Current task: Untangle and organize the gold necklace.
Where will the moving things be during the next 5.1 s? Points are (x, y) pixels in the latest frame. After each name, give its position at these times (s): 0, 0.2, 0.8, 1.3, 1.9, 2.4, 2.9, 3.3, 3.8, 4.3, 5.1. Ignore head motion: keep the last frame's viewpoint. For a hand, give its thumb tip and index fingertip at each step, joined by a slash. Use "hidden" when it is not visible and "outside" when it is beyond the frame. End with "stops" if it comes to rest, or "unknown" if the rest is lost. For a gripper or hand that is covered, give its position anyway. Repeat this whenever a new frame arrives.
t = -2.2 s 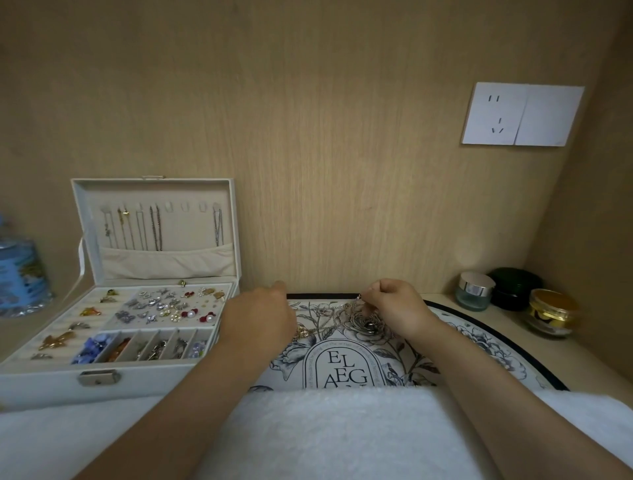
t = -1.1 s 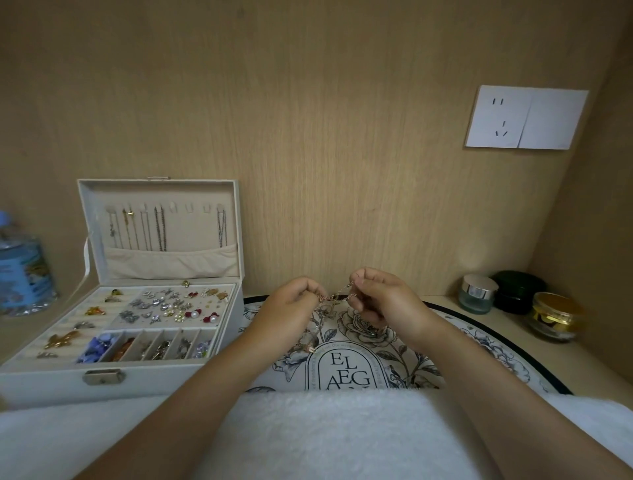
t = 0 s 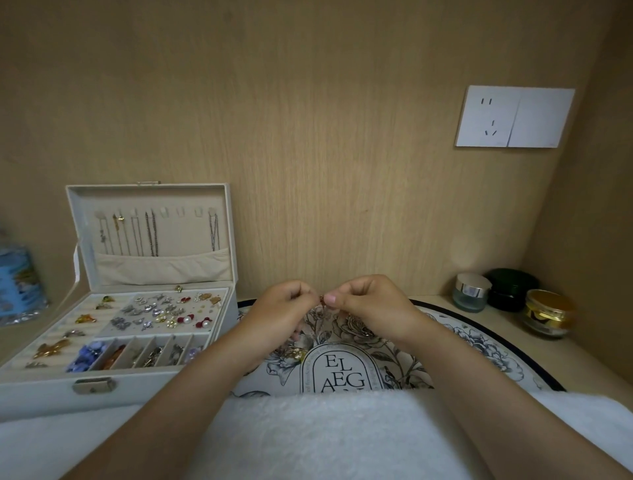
thin rose-gold chain necklace: (322, 302) (325, 306) (322, 314) (362, 305) (359, 321) (343, 322) (327, 326) (352, 334) (363, 324) (377, 321) (345, 315)
gold necklace with pendant: (298, 353) (299, 351) (299, 338) (334, 338) (337, 348) (336, 349) (328, 345) (329, 344) (333, 342) (336, 330) (330, 297)
left hand: (318, 292)/(323, 305) (320, 300)/(318, 314) (309, 297)/(317, 309) (306, 303)/(311, 309) (258, 325)/(271, 326) (297, 329)/(302, 327) (266, 266)/(273, 275) (277, 315)/(295, 306) (303, 306)/(312, 305) (268, 275)/(276, 278) (324, 289)/(327, 298)
right hand: (322, 295)/(324, 305) (328, 294)/(332, 319) (338, 292)/(356, 293) (370, 268)/(377, 278) (392, 291)/(378, 295) (353, 303)/(336, 294) (365, 336)/(336, 325) (357, 336)/(361, 324) (381, 325)/(371, 323) (406, 316)/(406, 309) (357, 305)/(354, 315)

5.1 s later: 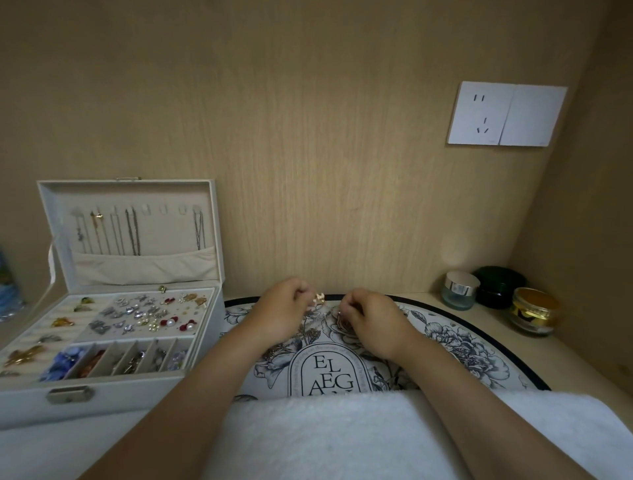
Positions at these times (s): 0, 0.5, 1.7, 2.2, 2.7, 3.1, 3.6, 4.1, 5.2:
thin rose-gold chain necklace: (334, 315) (340, 305) (367, 303) (350, 308) (354, 303) (339, 312) (333, 323) (301, 334) (336, 310)
gold necklace with pendant: (318, 299) (278, 246) (272, 280) (250, 324) (250, 324) (250, 324) hidden hidden hidden
left hand: (313, 289)/(316, 298) (266, 244)/(280, 245) (257, 279)/(262, 270) (335, 305)/(334, 292) (322, 297)/(318, 310) (325, 294)/(326, 306) (287, 319)/(298, 317) (287, 317)/(286, 326) (335, 340)/(340, 319)
right hand: (346, 305)/(343, 315) (360, 294)/(366, 308) (379, 278)/(375, 292) (355, 282)/(354, 294) (368, 284)/(364, 295) (362, 311)/(348, 304) (355, 318)/(352, 325) (309, 336)/(311, 341) (336, 288)/(338, 303)

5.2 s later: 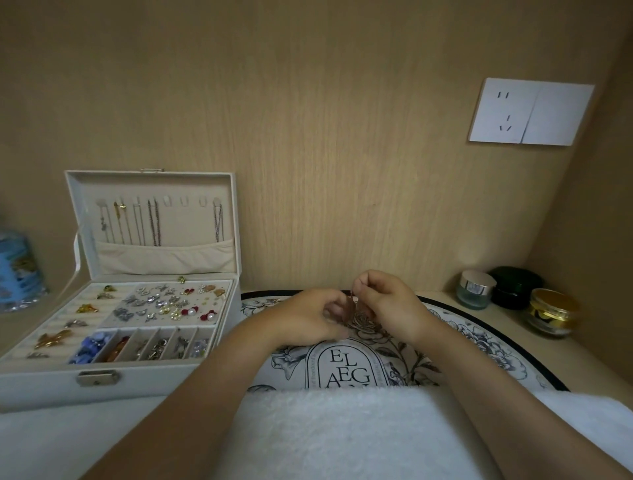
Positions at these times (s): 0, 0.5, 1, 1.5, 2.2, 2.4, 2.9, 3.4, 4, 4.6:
thin rose-gold chain necklace: (353, 305) (349, 309) (312, 327) (314, 336) (312, 353) (312, 350) (315, 358) (311, 365) (316, 361) (320, 362)
left hand: (352, 335)/(356, 314) (341, 309)/(346, 309) (306, 336)/(313, 324) (314, 352)/(318, 330) (310, 341)/(316, 339) (307, 336)/(305, 327) (317, 343)/(322, 337) (313, 343)/(321, 349) (312, 337)/(309, 333) (316, 346)/(318, 348)
right hand: (353, 283)/(356, 298) (355, 292)/(354, 296) (310, 328)/(312, 329) (316, 343)/(316, 354) (315, 351)/(315, 333) (317, 346)/(317, 339) (318, 346)/(320, 345) (316, 353)/(316, 358) (316, 355)/(315, 353) (322, 359)/(323, 364)

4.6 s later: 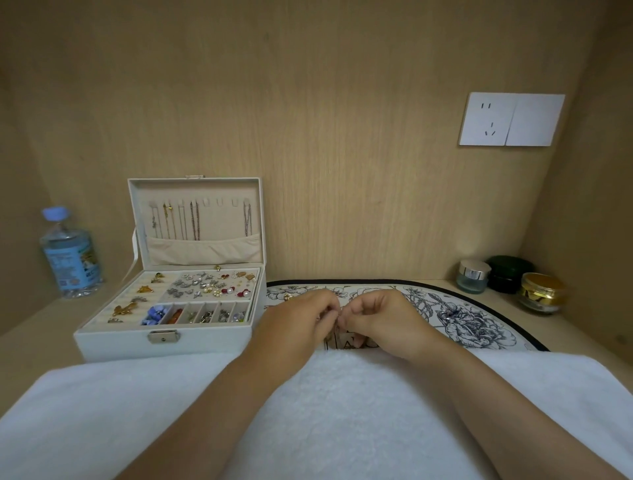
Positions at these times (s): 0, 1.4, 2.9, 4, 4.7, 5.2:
thin rose-gold chain necklace: (337, 325) (344, 317) (337, 312) (341, 314) (333, 317) (335, 317)
left hand: (334, 311)/(335, 314) (339, 313)/(340, 312) (336, 310)/(339, 301) (340, 313)/(339, 311) (332, 322)/(326, 324) (331, 319)/(332, 319)
right hand: (338, 323)/(339, 326) (343, 302)/(344, 316) (341, 311)/(346, 324) (343, 304)/(345, 317) (331, 313)/(336, 328) (340, 308)/(344, 317)

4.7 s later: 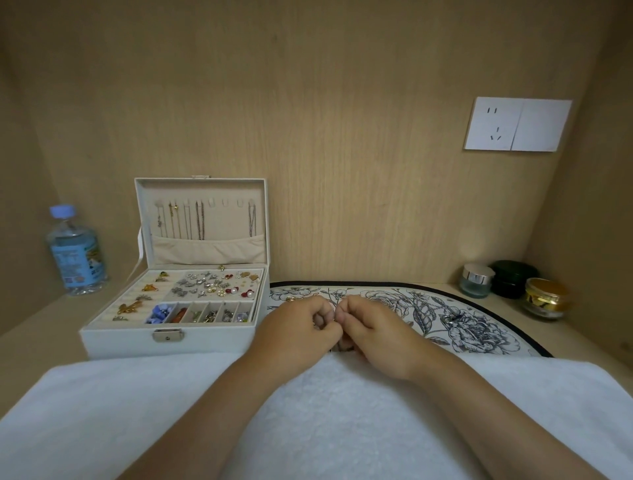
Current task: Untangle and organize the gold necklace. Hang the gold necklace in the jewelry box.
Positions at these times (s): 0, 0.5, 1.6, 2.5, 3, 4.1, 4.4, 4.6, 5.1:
thin rose-gold chain necklace: (337, 319) (339, 319) (368, 314) (362, 298) (376, 291) (346, 315) (332, 299) (309, 275) (223, 224)
left hand: (336, 324)/(330, 326) (335, 321)/(336, 321) (331, 313)/(337, 321) (321, 303)/(319, 317) (308, 309)/(307, 311) (341, 305)/(344, 313) (324, 288)/(325, 299) (308, 268)/(308, 278) (214, 187)/(210, 199)
right hand: (335, 314)/(339, 330) (344, 310)/(349, 319) (372, 277)/(375, 295) (385, 267)/(411, 283) (404, 245)/(392, 312) (350, 319)/(353, 315) (340, 297)/(338, 303) (320, 268)/(317, 270) (231, 188)/(236, 188)

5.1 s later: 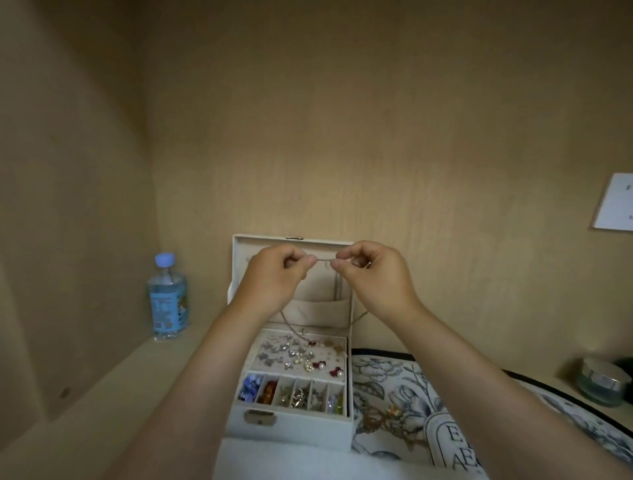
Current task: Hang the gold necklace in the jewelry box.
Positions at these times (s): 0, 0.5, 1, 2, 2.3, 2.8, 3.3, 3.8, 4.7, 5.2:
thin rose-gold chain necklace: (322, 297) (300, 288) (294, 280) stops
left hand: (314, 256)/(310, 268) (294, 251)/(284, 266) (289, 276)/(297, 282) (297, 301)/(302, 305) (301, 284)/(304, 284) (288, 296)/(291, 287) (288, 301)/(291, 304) (290, 300)/(296, 293) (301, 305)/(301, 306) (300, 315)/(302, 322)
right hand: (332, 259)/(338, 260) (307, 250)/(313, 257) (299, 285)/(296, 298) (297, 285)/(294, 286) (291, 317)/(293, 312) (306, 271)/(305, 278) (295, 300)/(294, 297) (300, 313)/(296, 312) (306, 303)/(304, 307) (302, 322)/(304, 316)

